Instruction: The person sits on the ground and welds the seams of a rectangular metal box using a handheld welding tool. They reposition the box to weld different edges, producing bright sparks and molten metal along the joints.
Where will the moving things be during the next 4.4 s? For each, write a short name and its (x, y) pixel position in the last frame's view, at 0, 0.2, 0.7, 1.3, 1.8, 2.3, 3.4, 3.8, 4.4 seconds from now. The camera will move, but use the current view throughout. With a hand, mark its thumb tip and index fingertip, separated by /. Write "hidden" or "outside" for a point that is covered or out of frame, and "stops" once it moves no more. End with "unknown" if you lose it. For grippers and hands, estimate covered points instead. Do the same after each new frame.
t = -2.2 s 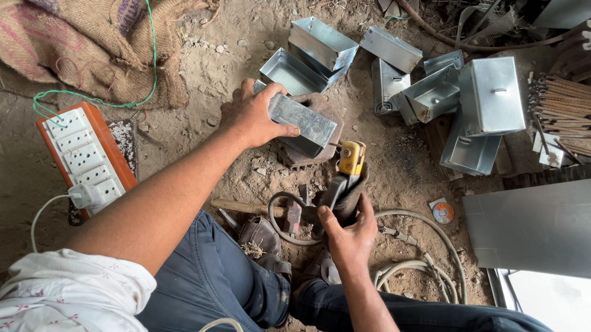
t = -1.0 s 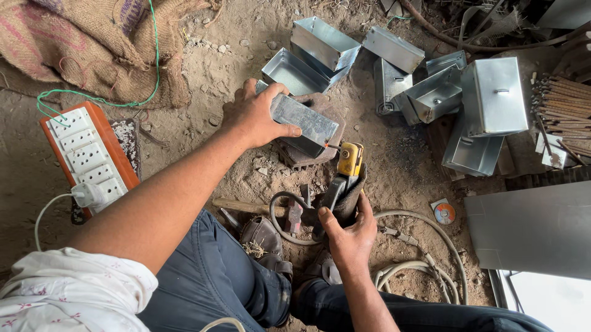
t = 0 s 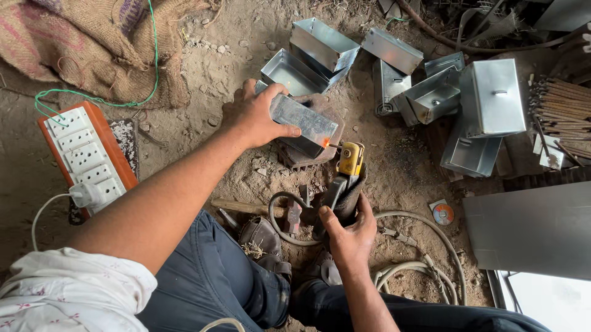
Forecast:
yellow and black welding electrode holder with dark wrap: (343, 183) (342, 183) (342, 184) (361, 184) (354, 181) (348, 178) (363, 176) (354, 177) (356, 178)
left hand: (296, 138)/(282, 92) (297, 139)/(283, 93) (298, 140)/(283, 93) (297, 138)/(283, 93) (297, 139)/(284, 94) (297, 140)/(284, 95) (296, 139)/(284, 92) (296, 140)/(284, 93) (277, 138)/(291, 97)
right hand: (325, 208)/(349, 191) (324, 208)/(345, 189) (325, 210)/(340, 192) (343, 204)/(357, 190) (338, 202)/(350, 190) (334, 198)/(346, 184) (343, 197)/(356, 183) stops

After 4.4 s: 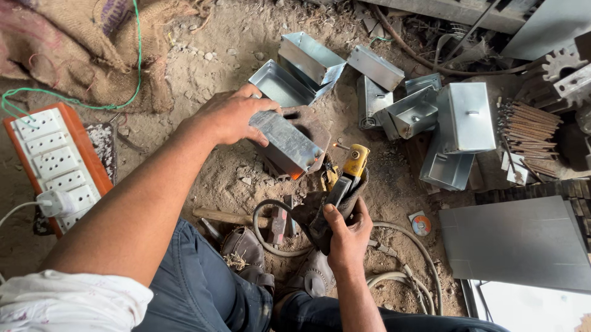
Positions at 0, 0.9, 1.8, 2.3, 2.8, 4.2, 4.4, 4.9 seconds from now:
yellow and black welding electrode holder with dark wrap: (343, 188) (337, 191) (340, 190) (348, 190) (348, 190) (347, 201) (348, 203) (353, 203)
left hand: (265, 147)/(279, 107) (265, 129)/(242, 88) (264, 131)/(245, 92) (262, 130)/(246, 94) (264, 131)/(245, 93) (270, 141)/(278, 87) (265, 155)/(283, 109) (286, 129)/(290, 105)
right hand: (329, 208)/(338, 193) (325, 211)/(332, 200) (330, 210)/(339, 197) (336, 207)/(344, 193) (337, 209)/(343, 195) (351, 203)/(338, 202) (354, 201)/(338, 200) (357, 205)/(344, 204)

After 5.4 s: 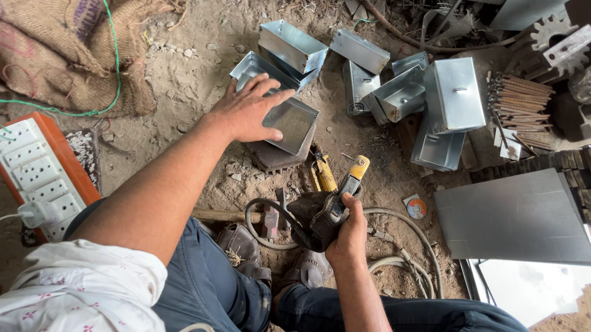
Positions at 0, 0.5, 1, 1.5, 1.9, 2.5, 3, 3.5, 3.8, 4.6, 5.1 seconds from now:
rectangular galvanized metal box: (286, 124) (279, 118) (276, 140) (285, 135) stops
yellow and black welding electrode holder with dark wrap: (344, 196) (343, 194) (343, 190) (342, 184) (336, 183) (331, 183) (336, 181) (338, 182) (331, 182) stops
left hand: (277, 142)/(290, 91) (276, 148)/(278, 142) (275, 128)/(282, 123) (267, 148)/(289, 112) (269, 148)/(285, 103) (270, 147)/(280, 112) (270, 147)/(280, 112) (263, 147)/(284, 103) (263, 147)/(280, 109) stops
right hand: (347, 196)/(334, 196) (347, 195)/(335, 195) (343, 192)/(333, 193) (336, 195)/(333, 190) (332, 197)/(328, 191) (327, 197)/(323, 190) (329, 196)/(327, 186) (332, 195)/(329, 187) (327, 197)/(325, 189) stops

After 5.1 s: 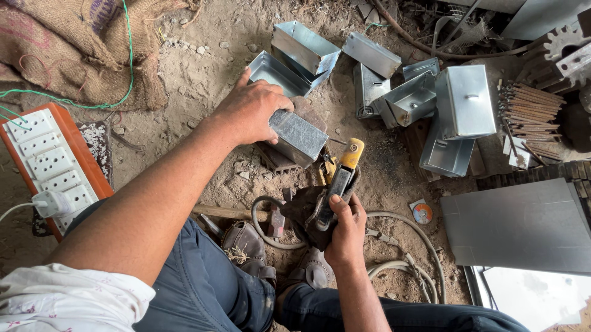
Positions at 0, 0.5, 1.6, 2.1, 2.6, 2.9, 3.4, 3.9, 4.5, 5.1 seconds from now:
rectangular galvanized metal box: (295, 134) (295, 134) (293, 133) (294, 134) (294, 134) (296, 136) (330, 111) (328, 121) (301, 131) (290, 129)
yellow and black welding electrode holder with dark wrap: (340, 184) (339, 183) (336, 183) (338, 184) (363, 185) (355, 183) (372, 189) (371, 189) (365, 185) (338, 183)
left hand: (274, 146)/(290, 111) (275, 146)/(291, 110) (273, 146)/(289, 110) (275, 143)/(285, 112) (271, 143)/(288, 111) (270, 143)/(293, 105) (303, 123)/(307, 78) (302, 125)/(310, 83) (275, 141)/(294, 107) (270, 139)/(282, 98)
right hand: (334, 198)/(332, 190) (332, 198)/(329, 190) (331, 199)/(329, 189) (332, 201)/(329, 188) (355, 198)/(353, 187) (347, 197)/(345, 189) (367, 198)/(363, 195) (367, 199)/(363, 196) (356, 199)/(353, 189) (331, 199)/(330, 190)

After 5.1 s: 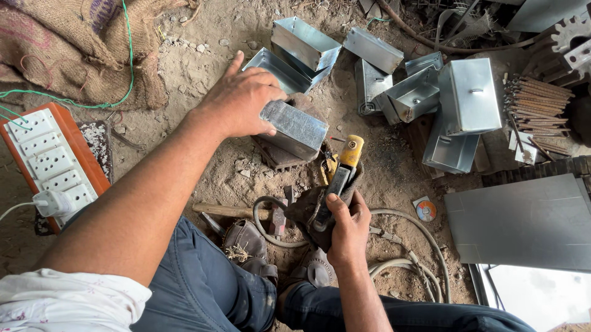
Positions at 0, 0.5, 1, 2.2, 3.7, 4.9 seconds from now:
rectangular galvanized metal box: (291, 128) (291, 128) (291, 129) (290, 128) (296, 133) (341, 115)
yellow and black welding electrode holder with dark wrap: (339, 182) (334, 182) (333, 183) (330, 193) (354, 189) (373, 192)
left hand: (271, 138)/(282, 97) (271, 138)/(278, 100) (271, 138)/(280, 101) (267, 134)/(278, 95) (274, 149)/(299, 101) (311, 121)/(310, 80)
right hand: (332, 198)/(332, 189) (328, 199)/(328, 190) (327, 199)/(327, 190) (322, 209)/(323, 199) (347, 204)/(345, 195) (372, 201)/(362, 198)

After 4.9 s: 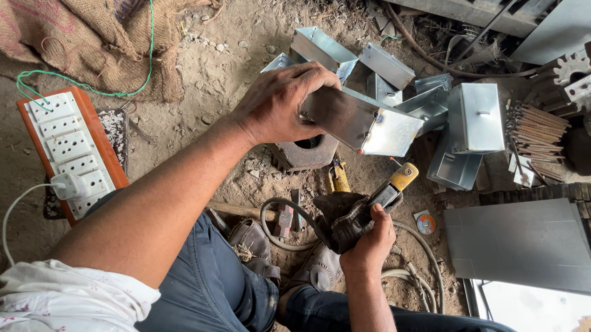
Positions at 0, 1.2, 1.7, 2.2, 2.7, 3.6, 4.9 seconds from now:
rectangular galvanized metal box: (360, 122) (352, 124) (350, 121) (346, 121) (305, 133) (300, 122) (306, 131)
yellow and black welding electrode holder with dark wrap: (380, 199) (377, 200) (374, 199) (372, 198) (374, 199) (368, 197) (337, 191)
left hand: (329, 125)/(334, 85) (314, 125)/(321, 86) (319, 130)/(315, 88) (314, 132)/(318, 95) (311, 141)/(299, 112) (302, 127)/(304, 155) (292, 131)/(280, 128)
right hand: (379, 208)/(369, 205) (376, 208)/(365, 206) (371, 208)/(361, 205) (370, 207)/(361, 204) (369, 208)/(362, 204) (359, 207)/(359, 198) (323, 211)/(344, 196)

